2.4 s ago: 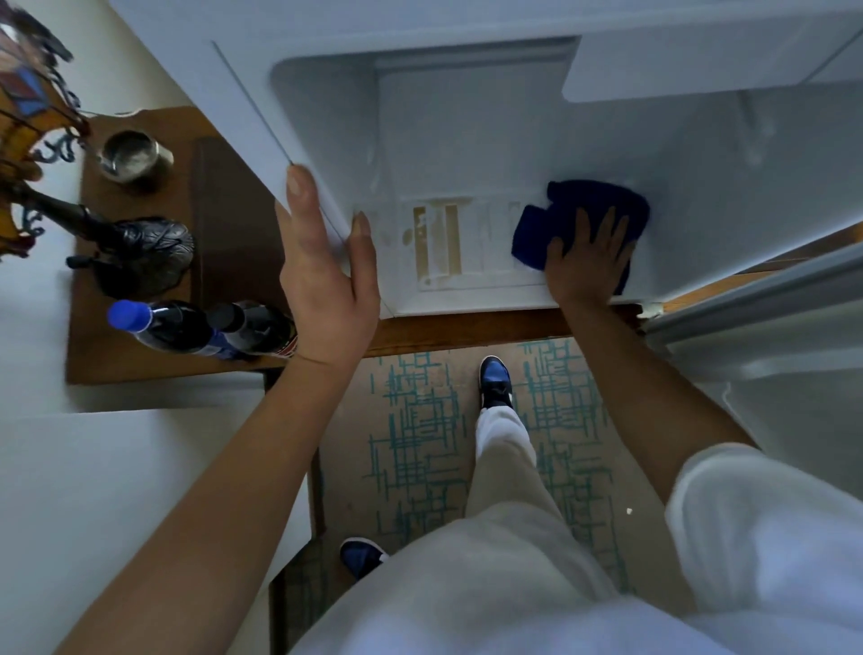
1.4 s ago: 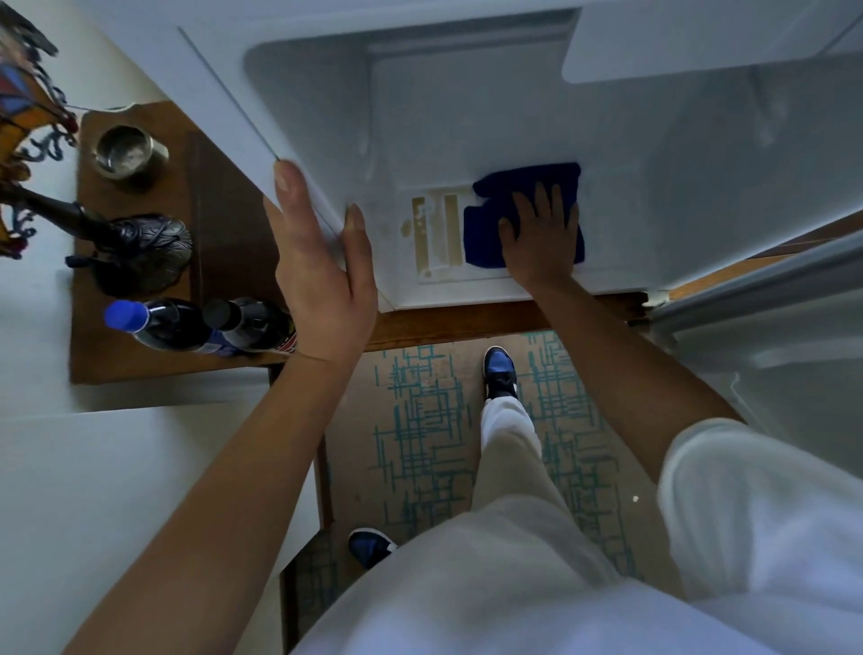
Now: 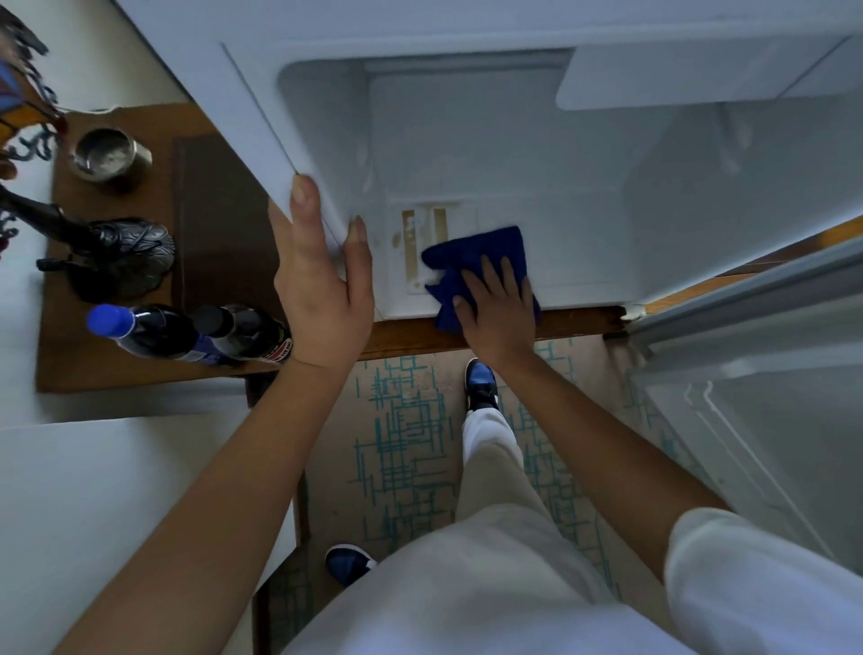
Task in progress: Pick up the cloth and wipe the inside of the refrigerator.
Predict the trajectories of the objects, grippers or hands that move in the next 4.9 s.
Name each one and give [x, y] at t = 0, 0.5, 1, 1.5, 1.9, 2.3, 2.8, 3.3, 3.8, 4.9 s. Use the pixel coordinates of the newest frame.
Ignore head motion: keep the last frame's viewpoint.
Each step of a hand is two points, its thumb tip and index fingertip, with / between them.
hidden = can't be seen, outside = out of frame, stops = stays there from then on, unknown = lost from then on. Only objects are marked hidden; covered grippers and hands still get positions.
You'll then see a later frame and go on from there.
blue cloth: [480, 271] [445, 236] [461, 256] [440, 277] [457, 235] [443, 280] [443, 236] [431, 242] [441, 279] [454, 148]
right hand: [462, 296]/[470, 271] [428, 253]/[431, 228] [442, 270]/[448, 244] [428, 300]/[424, 277] [433, 241]/[450, 213] [434, 304]/[434, 278] [421, 248]/[435, 219] [414, 264]/[415, 240] [433, 301]/[429, 282] [477, 139]/[473, 110]

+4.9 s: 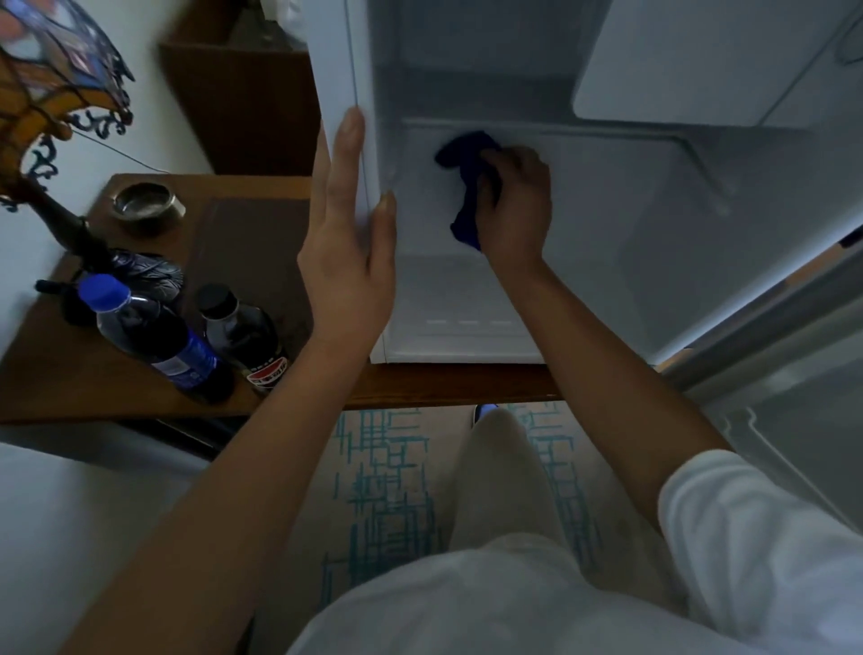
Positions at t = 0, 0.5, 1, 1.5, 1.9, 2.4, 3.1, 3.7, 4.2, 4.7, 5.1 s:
blue cloth: [472, 185] [452, 258] [462, 199] [448, 184] [422, 232] [442, 240] [413, 257] [586, 171] [504, 276] [421, 230] [415, 285]
left hand: [379, 191]/[337, 124] [381, 196]/[335, 132] [374, 199]/[335, 137] [368, 201]/[337, 145] [366, 204]/[321, 151] [370, 198]/[328, 137] [370, 200]/[315, 143] [372, 210]/[326, 157] [372, 206]/[347, 128] [381, 204]/[347, 166] [369, 233]/[331, 155]
right hand: [493, 176]/[489, 155] [464, 268]/[470, 248] [477, 210]/[484, 180] [452, 199]/[468, 165] [425, 266]/[435, 220] [447, 235]/[455, 204] [411, 271]/[417, 248] [567, 181]/[619, 152] [499, 259]/[519, 275] [428, 241]/[435, 205] [423, 276]/[433, 280]

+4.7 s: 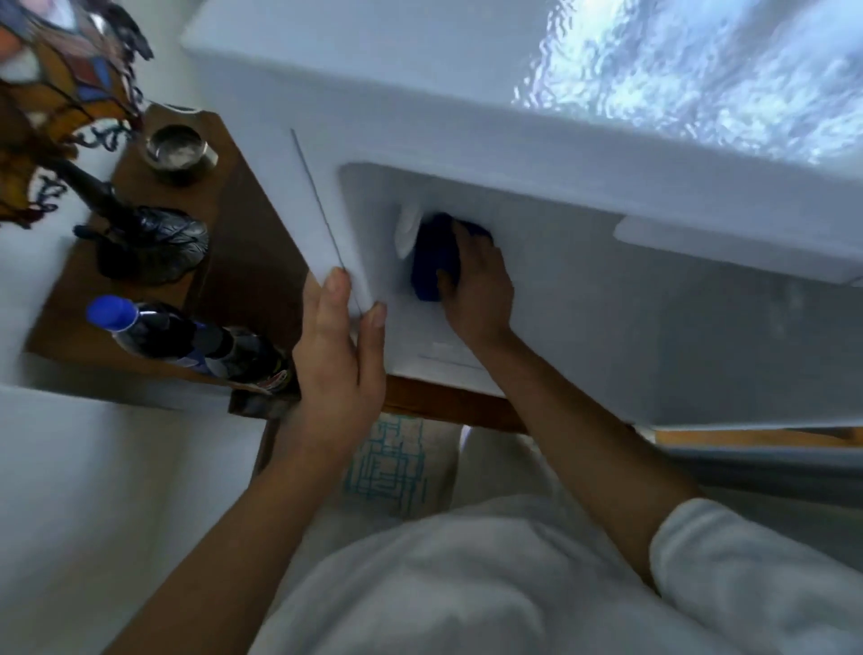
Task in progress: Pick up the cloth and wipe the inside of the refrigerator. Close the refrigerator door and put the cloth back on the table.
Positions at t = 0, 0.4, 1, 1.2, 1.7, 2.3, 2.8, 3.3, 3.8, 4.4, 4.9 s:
blue cloth: [442, 254] [428, 302] [449, 515] outside outside outside outside hidden hidden hidden hidden
white refrigerator door: [789, 493] [789, 493] [789, 493] [789, 493] [789, 493] [789, 493] [789, 493] [789, 493] [789, 493] [789, 493] outside
left hand: [374, 300]/[344, 255] [361, 319]/[324, 254] [400, 561]/[409, 436] outside/[499, 590] outside outside unknown
right hand: [447, 268]/[463, 227] [437, 298]/[448, 299] [469, 524]/[499, 471] outside outside outside outside unknown

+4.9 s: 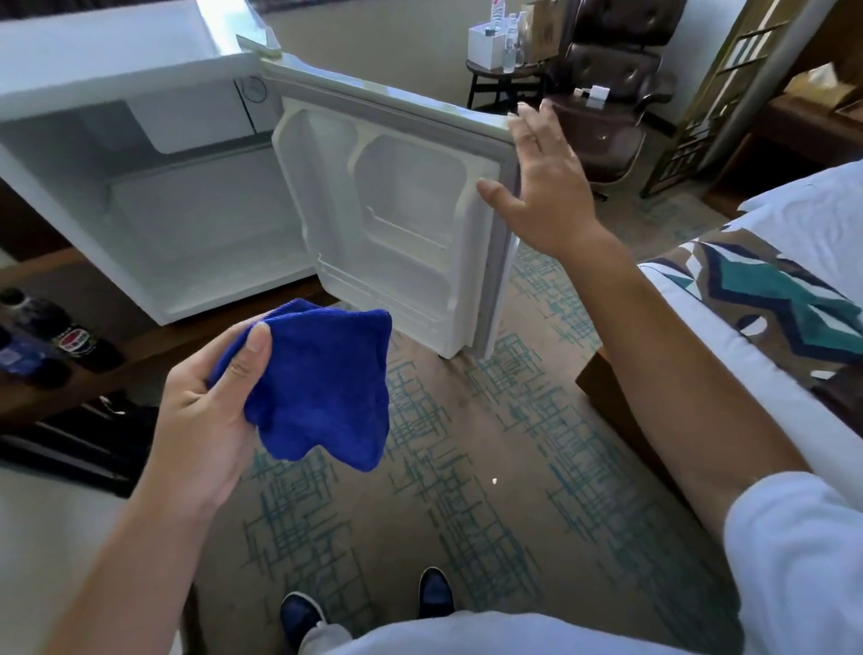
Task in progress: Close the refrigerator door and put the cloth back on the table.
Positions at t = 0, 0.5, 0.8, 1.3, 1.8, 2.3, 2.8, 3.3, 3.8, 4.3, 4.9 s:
blue cloth: [321, 382] [281, 367] [192, 363] [7, 360] outside outside outside outside outside outside outside
white refrigerator door: [394, 209] [387, 218] [361, 231] [306, 244] [263, 244] [263, 208] [260, 201] [256, 201] [265, 196] [313, 261] [313, 261]
left hand: [260, 334]/[299, 314] [219, 321]/[253, 303] [136, 324]/[167, 303] outside outside outside outside outside outside outside outside
right hand: [484, 177]/[516, 117] [469, 210]/[476, 151] [386, 220]/[398, 183] [186, 259]/[205, 228] [41, 265]/[45, 217] outside outside outside outside outside outside

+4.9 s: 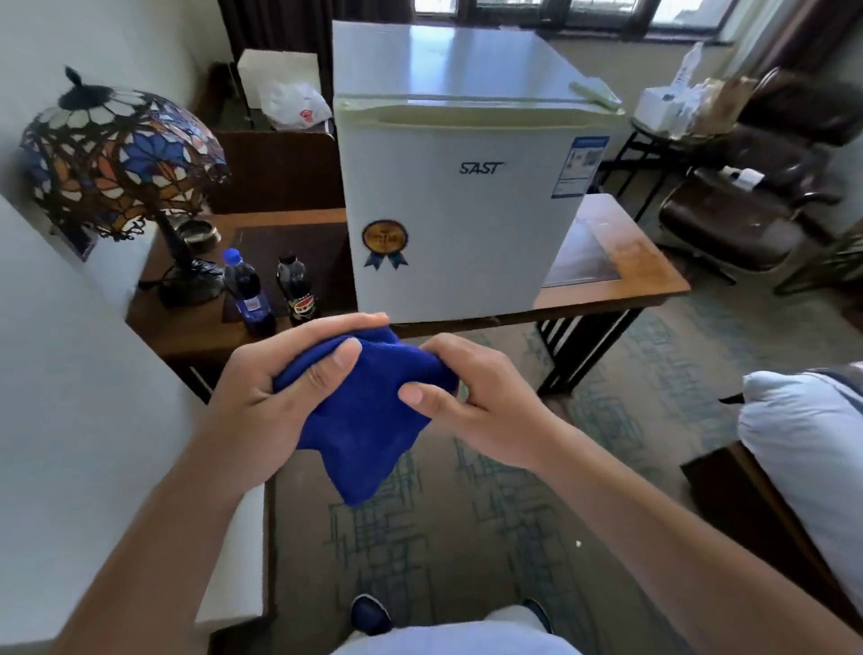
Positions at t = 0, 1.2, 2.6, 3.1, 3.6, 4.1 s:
blue cloth: [367, 408] outside [788, 237] [709, 256] [668, 258] [653, 256]
left hand: [349, 348]/[385, 320] outside [766, 235]/[784, 221] [694, 256]/[703, 249] [647, 252]/[651, 254] [630, 241]/[627, 245]
right hand: [397, 384]/[401, 372] outside [810, 234]/[800, 235] [728, 252]/[722, 253] [677, 247]/[671, 251] [656, 241]/[655, 242]

